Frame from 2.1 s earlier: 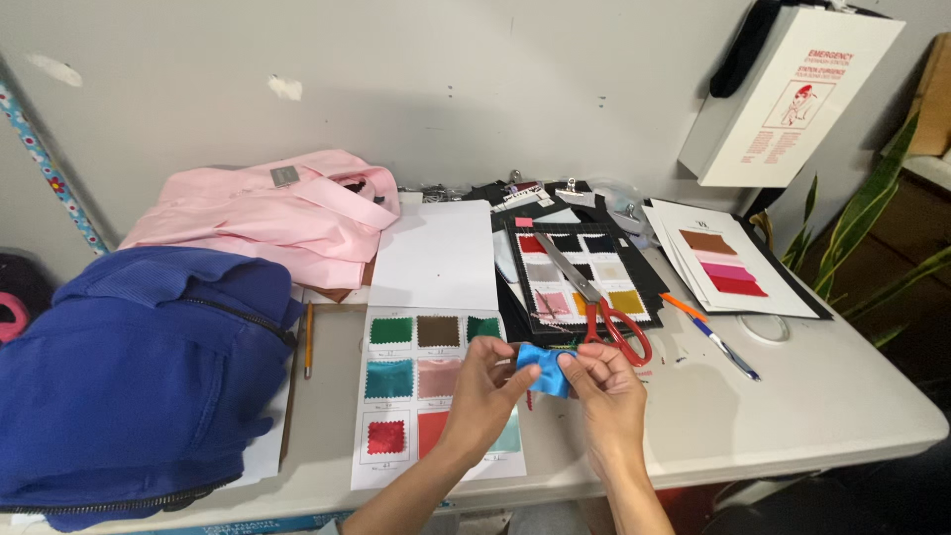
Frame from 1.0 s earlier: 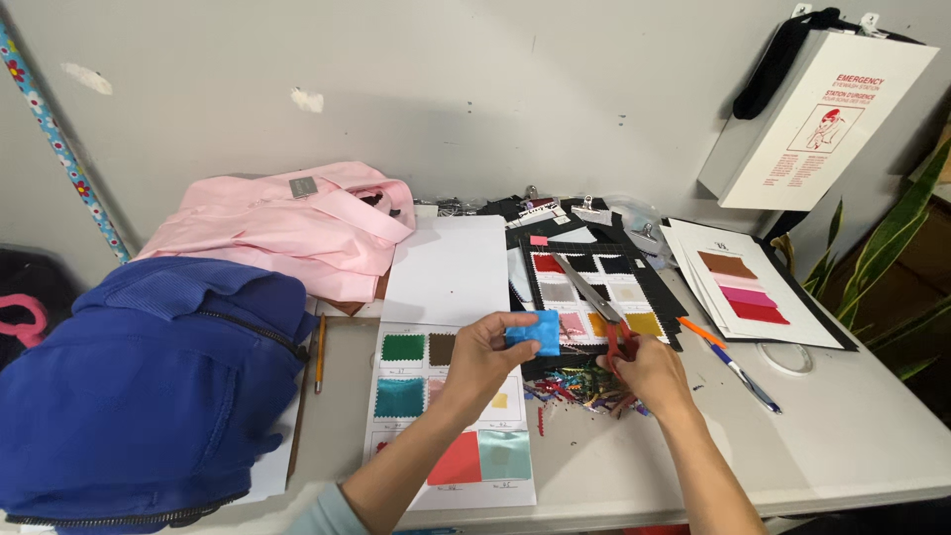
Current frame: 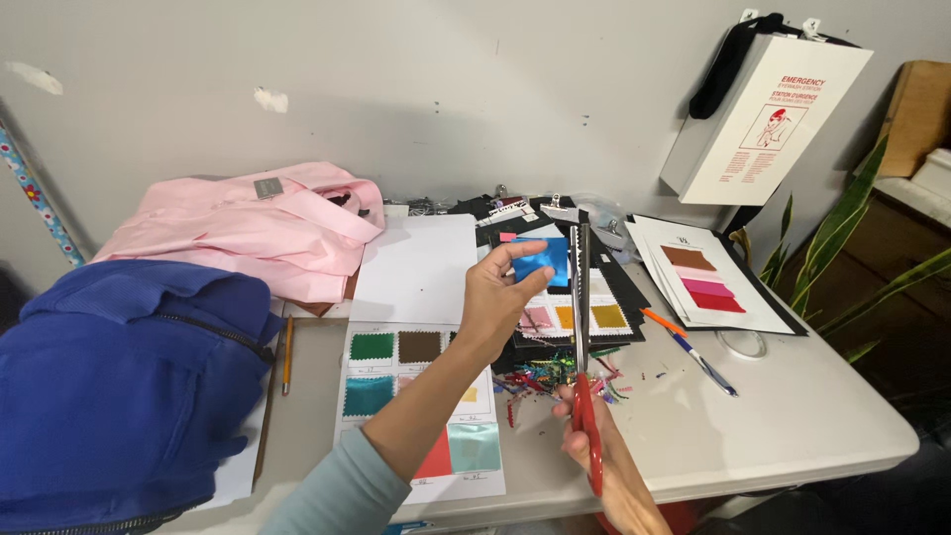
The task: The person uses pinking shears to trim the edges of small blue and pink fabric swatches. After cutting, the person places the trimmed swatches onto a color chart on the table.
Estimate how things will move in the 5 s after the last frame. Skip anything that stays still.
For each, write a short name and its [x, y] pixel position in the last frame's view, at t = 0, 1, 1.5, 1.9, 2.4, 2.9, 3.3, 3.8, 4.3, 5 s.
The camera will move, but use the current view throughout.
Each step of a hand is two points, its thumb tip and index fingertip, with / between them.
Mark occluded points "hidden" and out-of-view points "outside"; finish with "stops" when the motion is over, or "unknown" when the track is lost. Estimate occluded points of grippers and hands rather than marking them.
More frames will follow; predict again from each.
blue satin fabric swatch: [541, 262] [553, 267] [554, 269] [554, 270] [555, 276] [565, 328] [554, 316] [544, 280] [546, 261] [551, 264]
red-handled pinking shears: [581, 354] [576, 363] [577, 365] [577, 367] [609, 350] [631, 251] [659, 262] [641, 278] [577, 358] [571, 364]
left hand: [550, 270]/[544, 249] [565, 280]/[559, 256] [566, 280]/[560, 256] [566, 281]/[561, 257] [566, 289]/[555, 254] [570, 354]/[564, 277] [559, 311]/[553, 308] [540, 266]/[543, 276] [539, 245]/[527, 268] [544, 247]/[546, 261]
right hand: [585, 430]/[557, 387] [579, 433]/[550, 411] [572, 434]/[551, 418] [562, 433]/[552, 424] [597, 423]/[569, 389] [562, 319]/[589, 304] [571, 314]/[596, 306] [611, 344]/[588, 321] [574, 436]/[549, 395] [571, 436]/[542, 411]

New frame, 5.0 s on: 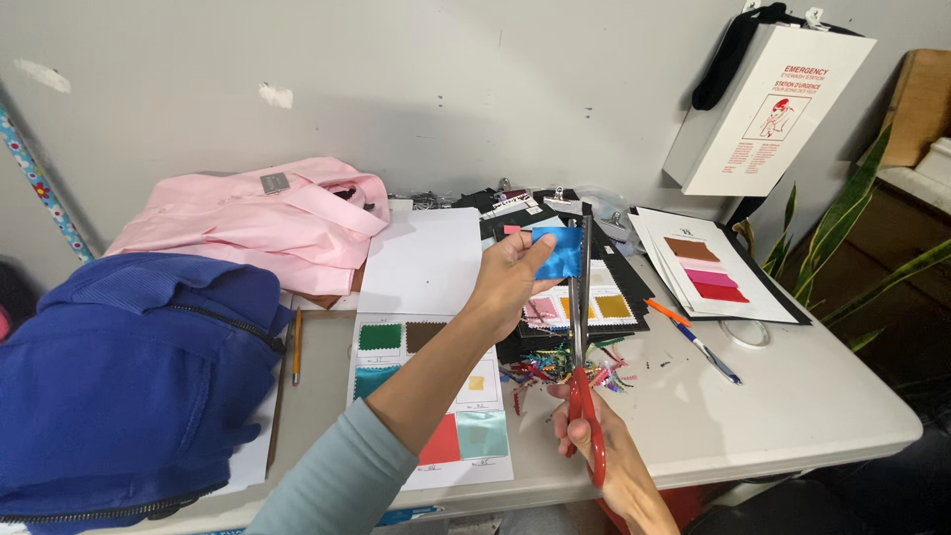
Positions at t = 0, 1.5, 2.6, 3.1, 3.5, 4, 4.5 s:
blue satin fabric swatch: [557, 253] [550, 269] [542, 278] [543, 251] [547, 255] stops
red-handled pinking shears: [578, 351] [615, 330] [642, 258] [583, 349] [584, 355] [579, 358] [578, 361]
left hand: [551, 237]/[552, 250] [552, 265]/[550, 259] [553, 268]/[558, 267] [543, 232]/[532, 238] [551, 237]/[555, 247] [548, 240]/[527, 246] [548, 244]/[519, 248]
right hand: [579, 421]/[550, 398] [613, 399]/[573, 374] [595, 301]/[587, 305] [569, 412]/[556, 384] [576, 418]/[558, 398] [566, 421]/[555, 414] [566, 422]/[555, 422]

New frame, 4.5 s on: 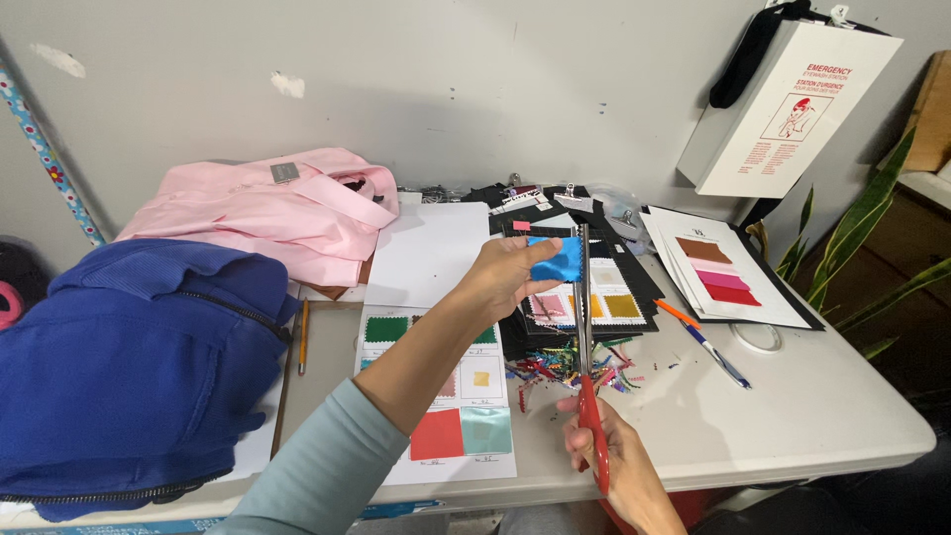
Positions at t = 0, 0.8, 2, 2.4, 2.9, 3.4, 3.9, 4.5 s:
blue satin fabric swatch: [556, 259] [559, 260] [559, 285] [558, 245] [566, 250] [566, 253] stops
red-handled pinking shears: [585, 360] [604, 359] [657, 252] [611, 336] [596, 350] [594, 352] [593, 354] [592, 359]
left hand: [559, 241]/[528, 244] [565, 245]/[567, 253] [568, 284]/[564, 283] [556, 234]/[561, 243] [569, 237]/[557, 254] [568, 242]/[565, 253] [568, 243]/[543, 262] [570, 248]/[564, 259]
right hand: [571, 421]/[559, 421] [594, 422]/[562, 401] [587, 293]/[595, 289] [621, 414]/[577, 373] [610, 426]/[564, 391] [592, 422]/[563, 400] [580, 424]/[575, 436] [574, 424]/[565, 415]

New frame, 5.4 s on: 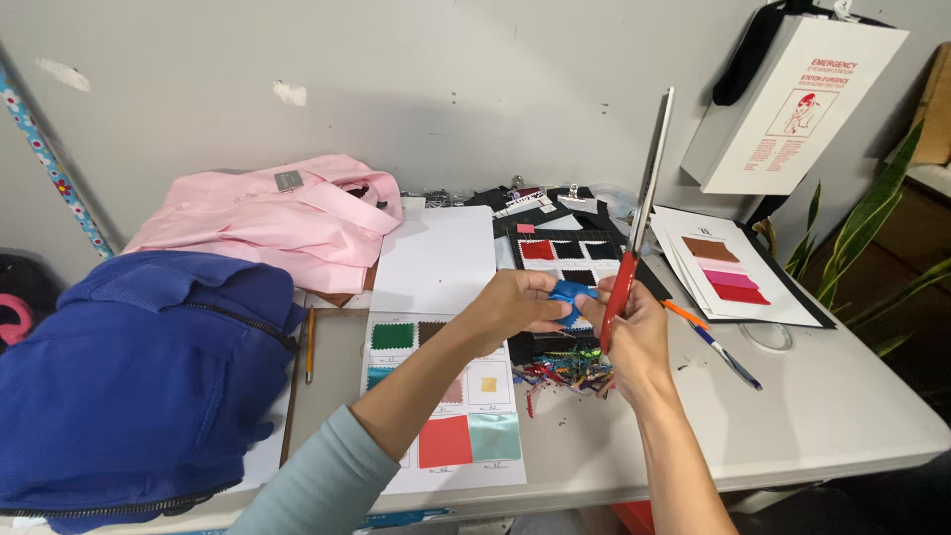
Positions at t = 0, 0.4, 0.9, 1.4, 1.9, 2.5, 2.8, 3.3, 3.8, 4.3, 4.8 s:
blue satin fabric swatch: [572, 302] [573, 299] [571, 289] [576, 299] [564, 273] [568, 241] [574, 240] stops
red-handled pinking shears: [635, 238] [660, 244] [680, 253] [677, 255] [673, 266] [604, 337] [597, 342] stops
left hand: [569, 312]/[573, 300] [571, 312]/[562, 274] [564, 292]/[556, 285] [567, 294]/[548, 283] [567, 287]/[571, 258] [580, 247]/[575, 227] [581, 241]/[577, 228] stops
right hand: [578, 297]/[600, 286] [577, 297]/[604, 287] [586, 291]/[618, 288] [592, 286]/[616, 287] [622, 300]/[620, 307] [599, 404]/[571, 371] [602, 418]/[559, 377] [600, 418]/[559, 383] [590, 411]/[561, 391] [584, 411]/[559, 396] [578, 409]/[560, 400]

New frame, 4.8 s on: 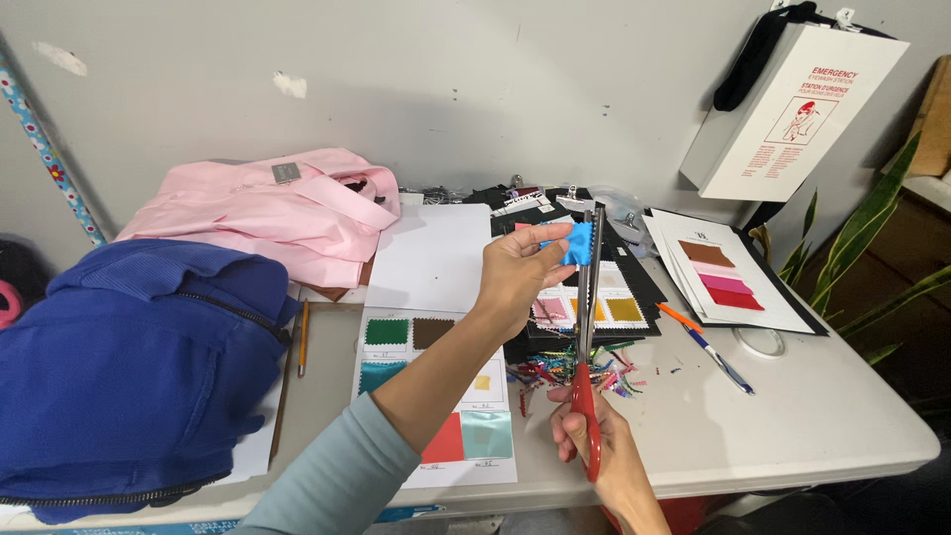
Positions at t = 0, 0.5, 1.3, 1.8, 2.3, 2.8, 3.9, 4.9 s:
blue satin fabric swatch: [569, 245] [570, 247] [550, 272] [559, 245] stops
red-handled pinking shears: [584, 346] [583, 348] [629, 292] [588, 344] [585, 348] stops
left hand: [567, 242]/[570, 230] [568, 244]/[569, 231] [555, 286]/[552, 252] [563, 254]/[558, 230] stops
right hand: [566, 410]/[549, 402] [562, 409]/[550, 409] [621, 354]/[589, 338] [592, 421]/[555, 405] [587, 420]/[558, 416] [588, 421]/[554, 402] [587, 422]/[549, 401] [570, 413]/[549, 401]

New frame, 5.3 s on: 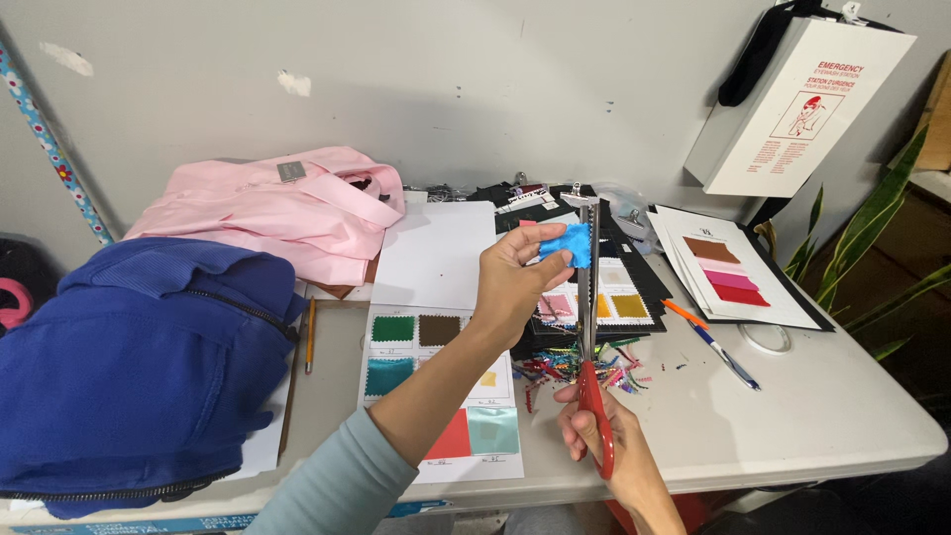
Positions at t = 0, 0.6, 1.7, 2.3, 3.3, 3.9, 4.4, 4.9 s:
blue satin fabric swatch: [566, 247] [564, 257] [542, 295] [521, 302] [518, 309] [523, 315] [522, 319] [516, 314]
red-handled pinking shears: [588, 345] [623, 315] [639, 257] [593, 298] [590, 299] [581, 285] stops
left hand: [570, 256]/[565, 233] [567, 271]/[559, 236] [526, 286]/[533, 288] [502, 294]/[510, 299] [502, 299]/[507, 303] [516, 305]/[516, 308] [512, 307]/[509, 306] [516, 332]/[510, 323]
right hand: [574, 410]/[556, 401] [620, 388]/[581, 359] [593, 296]/[600, 304] [575, 347]/[597, 346] [585, 346]/[613, 328] [542, 296]/[542, 284] [520, 307]/[525, 283] [523, 300]/[548, 276]

